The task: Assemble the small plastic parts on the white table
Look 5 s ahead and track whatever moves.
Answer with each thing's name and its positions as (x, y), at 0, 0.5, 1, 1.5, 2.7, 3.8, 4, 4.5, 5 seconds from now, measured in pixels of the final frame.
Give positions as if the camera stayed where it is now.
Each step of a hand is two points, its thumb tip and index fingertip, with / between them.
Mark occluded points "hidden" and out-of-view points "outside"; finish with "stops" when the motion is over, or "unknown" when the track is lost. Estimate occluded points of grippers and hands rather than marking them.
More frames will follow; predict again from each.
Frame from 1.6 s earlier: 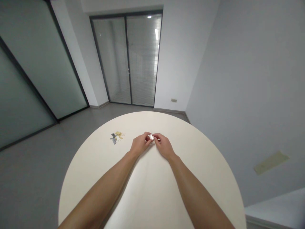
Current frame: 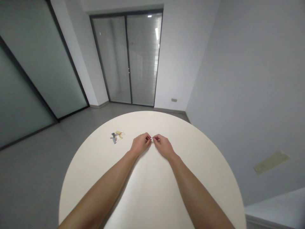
left hand: (150, 140)/(151, 140) (151, 140)/(151, 139) (149, 141)/(151, 140) (147, 141)/(150, 141) (147, 141)/(151, 140) (147, 140)/(149, 140) (142, 137)/(143, 136) (136, 136)/(129, 131) (133, 134)/(128, 129)
right hand: (154, 139)/(152, 139) (154, 139)/(153, 138) (154, 141)/(153, 140) (153, 142)/(152, 142) (159, 139)/(162, 137) (165, 138)/(168, 134) stops

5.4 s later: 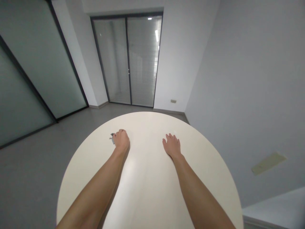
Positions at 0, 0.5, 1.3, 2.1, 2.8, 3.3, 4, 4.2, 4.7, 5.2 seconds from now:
left hand: (124, 135)/(126, 134) (126, 133)/(129, 128) (150, 142)/(154, 136) (149, 140)/(150, 138) (150, 141)/(151, 139) (149, 140)/(151, 138) (145, 137)/(146, 135) (146, 139)/(147, 132) (150, 142)/(152, 139) (149, 142)/(152, 140)
right hand: (164, 140)/(167, 135) (164, 140)/(167, 135) (153, 142)/(152, 142) (155, 140)/(153, 137) (154, 140)/(153, 135) (154, 140)/(152, 136) (154, 141)/(151, 138) stops

